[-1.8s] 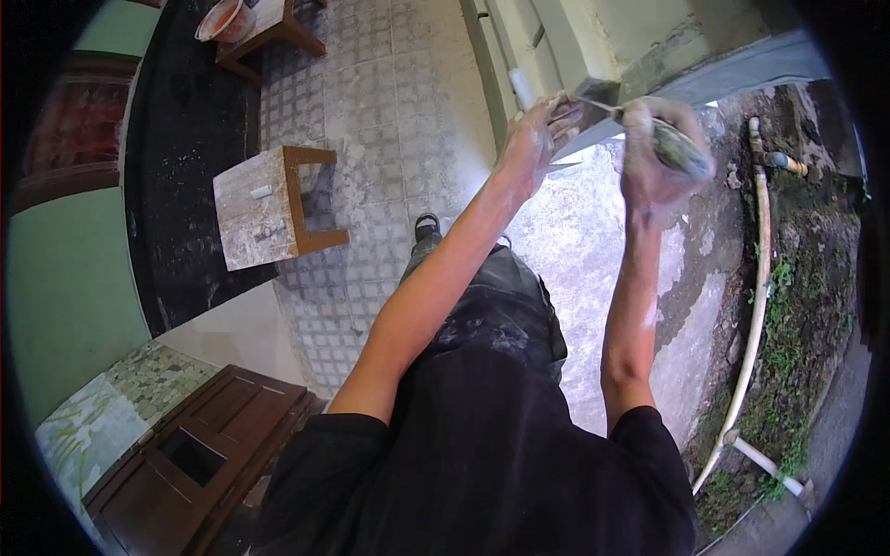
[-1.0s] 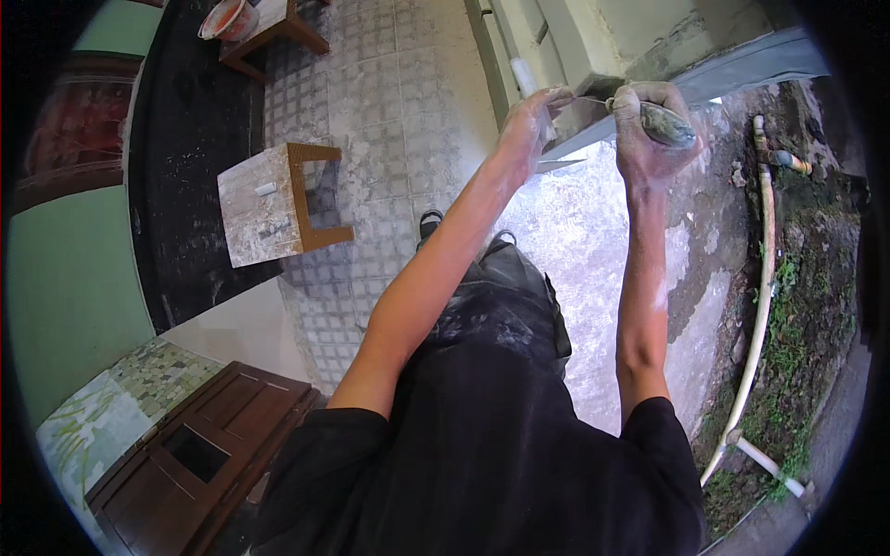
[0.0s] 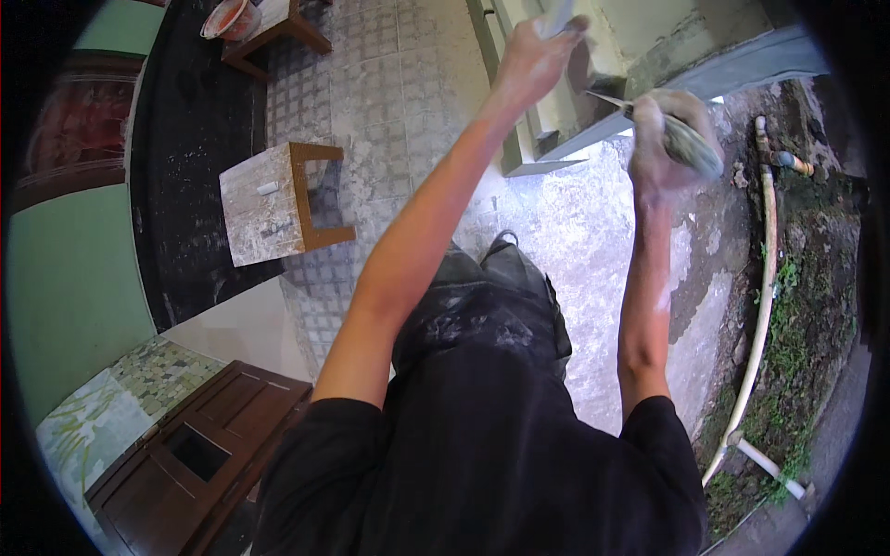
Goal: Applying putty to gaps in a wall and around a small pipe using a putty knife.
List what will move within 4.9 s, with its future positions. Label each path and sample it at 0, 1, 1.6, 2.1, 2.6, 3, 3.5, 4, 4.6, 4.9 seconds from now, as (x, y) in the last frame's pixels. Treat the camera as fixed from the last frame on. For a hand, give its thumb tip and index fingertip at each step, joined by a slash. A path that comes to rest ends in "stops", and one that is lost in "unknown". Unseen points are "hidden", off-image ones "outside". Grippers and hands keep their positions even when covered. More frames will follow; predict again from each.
putty knife with grey-green handle: (656, 125) (657, 128) (650, 151) (608, 177) (593, 153) (614, 138) (571, 140) (602, 144) (614, 136) (610, 140)
left hand: (586, 35)/(561, 42) (595, 41)/(582, 54) (589, 43)/(586, 44) (585, 39)/(583, 46) (587, 39)/(584, 44) (586, 40)/(587, 45) (593, 37)/(586, 45) (587, 47)/(566, 49) (586, 41)/(579, 46) (586, 42)/(578, 42)
right hand: (639, 93)/(647, 102) (634, 95)/(645, 106) (669, 163)/(669, 158) (648, 222)/(621, 180) (591, 163)/(597, 153) (620, 144)/(622, 139) (585, 149)/(574, 128) (599, 153)/(597, 155) (618, 144)/(617, 139) (611, 142)/(612, 140)

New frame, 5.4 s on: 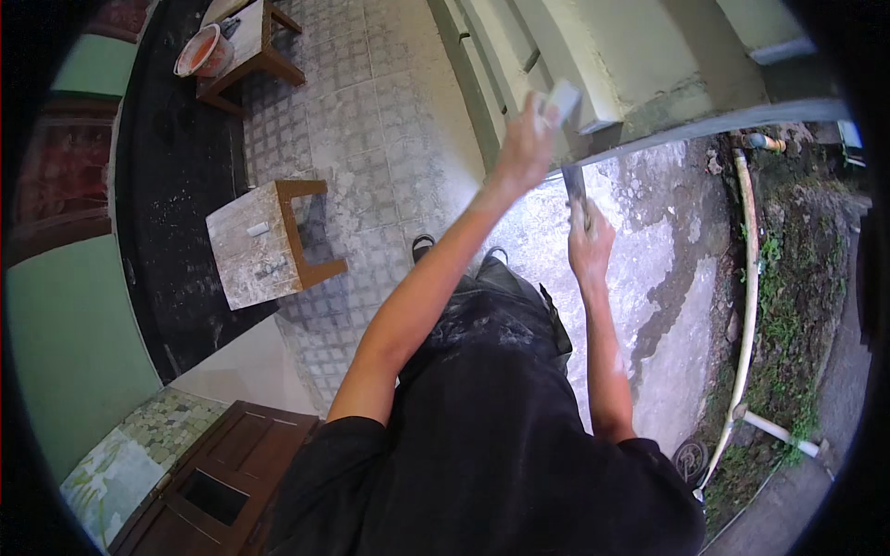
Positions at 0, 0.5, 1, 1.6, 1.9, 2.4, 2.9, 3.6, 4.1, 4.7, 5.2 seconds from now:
putty knife with grey-green handle: (580, 202) (572, 229) (572, 239) (581, 238) (570, 237) (568, 233) (552, 228) (541, 214) (516, 221) (521, 239) (545, 222)
putty knife with white handle: (559, 108) (578, 136) (578, 131) (529, 136) (556, 116) (548, 84) (589, 121) (580, 92) (585, 111) (561, 84) (573, 87)
left hand: (559, 122)/(543, 102) (578, 148)/(581, 140) (552, 143)/(568, 146) (530, 141)/(522, 143) (562, 112)/(533, 108) (553, 79)/(548, 82) (591, 126)/(582, 122) (566, 81)/(571, 76) (578, 104)/(588, 111) (559, 71)/(575, 68) (554, 82)/(574, 72)
right hand: (576, 204)/(573, 207) (570, 233)/(565, 235) (570, 243)/(565, 246) (576, 245)/(571, 247) (566, 240)/(560, 246) (566, 240)/(559, 241) (549, 232)/(543, 235) (540, 217)/(532, 225) (516, 222)/(512, 231) (521, 242)/(531, 228) (550, 194)/(578, 185)

